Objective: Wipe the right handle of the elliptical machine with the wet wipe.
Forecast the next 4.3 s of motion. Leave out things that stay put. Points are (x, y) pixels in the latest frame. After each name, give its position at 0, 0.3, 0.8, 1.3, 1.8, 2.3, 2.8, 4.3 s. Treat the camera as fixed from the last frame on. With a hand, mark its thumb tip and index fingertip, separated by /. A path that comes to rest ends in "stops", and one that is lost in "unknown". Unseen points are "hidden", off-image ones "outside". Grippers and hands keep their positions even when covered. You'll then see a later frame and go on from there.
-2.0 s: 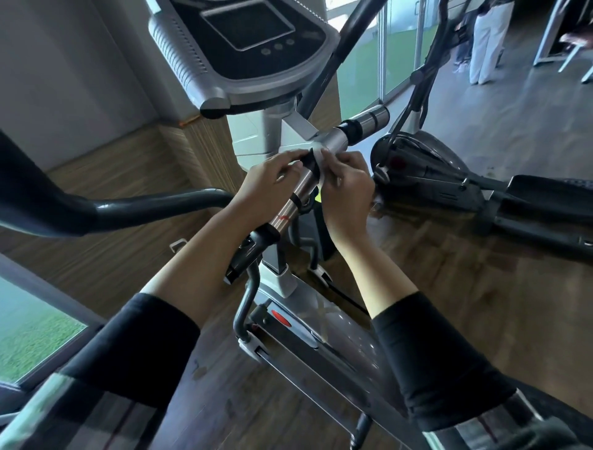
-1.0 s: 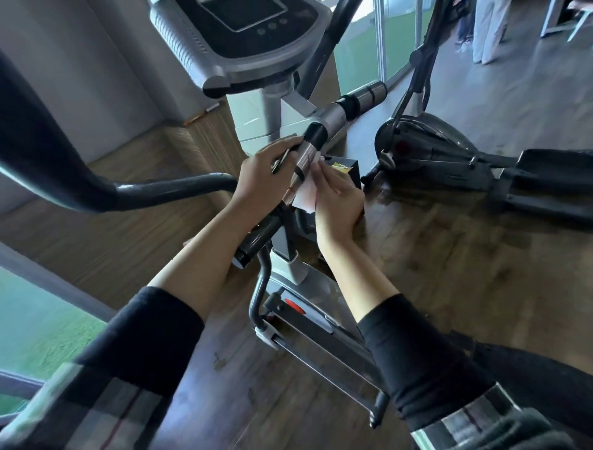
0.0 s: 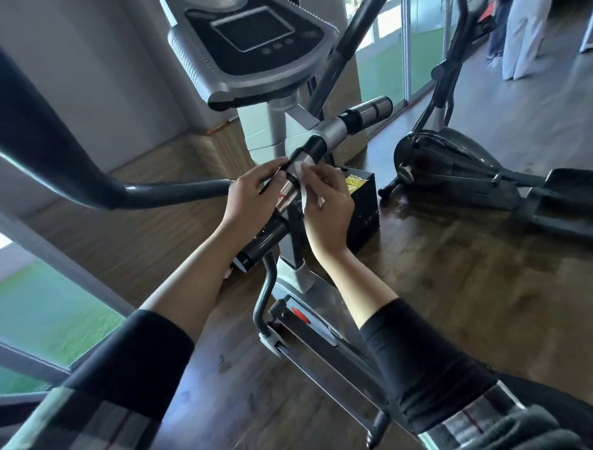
white wet wipe: (303, 186) (301, 181) (291, 195) (282, 225) (285, 212) (280, 205) (280, 211) (254, 224)
left hand: (281, 174)/(287, 157) (273, 181)/(279, 166) (268, 189)/(273, 173) (267, 190)/(271, 175) (264, 197)/(267, 179) (262, 205)/(266, 183) (258, 208)/(265, 185) (254, 201)/(267, 183)
right hand: (303, 178)/(303, 168) (302, 174)/(301, 164) (292, 190)/(294, 177) (291, 208)/(295, 200) (289, 196)/(291, 187) (283, 198)/(289, 187) (281, 202)/(288, 190) (258, 208)/(265, 194)

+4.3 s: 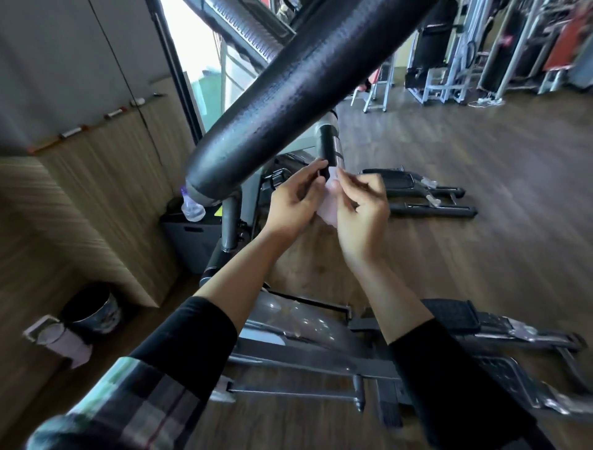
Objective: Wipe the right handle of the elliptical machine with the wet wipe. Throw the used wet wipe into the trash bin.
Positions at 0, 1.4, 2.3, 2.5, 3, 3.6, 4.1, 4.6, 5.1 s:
white wet wipe: (329, 201) (334, 156) (332, 153) (337, 169) (340, 198) (344, 212) (356, 305) (296, 411) outside
left hand: (320, 180)/(324, 162) (320, 175)/(318, 161) (324, 183)/(318, 168) (323, 183)/(319, 167) (320, 186)/(317, 168) (314, 208)/(313, 187) (322, 314)/(317, 298) outside/(249, 442) outside
right hand: (337, 183)/(344, 168) (332, 141)/(330, 136) (328, 142)/(329, 148) (334, 158)/(325, 156) (338, 179)/(333, 168) (348, 198)/(348, 178) (359, 291)/(350, 282) (288, 393)/(292, 401) outside

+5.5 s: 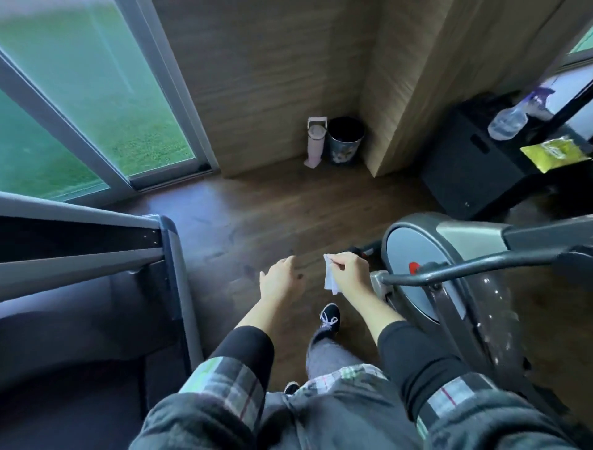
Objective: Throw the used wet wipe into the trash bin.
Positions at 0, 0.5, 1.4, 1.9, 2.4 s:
white wet wipe: (330, 276) (338, 173) (347, 70) (361, 44) (359, 34)
left hand: (297, 275)/(296, 261) (313, 167)/(309, 158) (339, 62)/(336, 68) (351, 42)/(346, 48) (340, 32)/(331, 35)
right hand: (330, 260)/(330, 261) (336, 158)/(336, 162) (346, 61)/(344, 64) (357, 36)/(355, 40) (357, 26)/(354, 29)

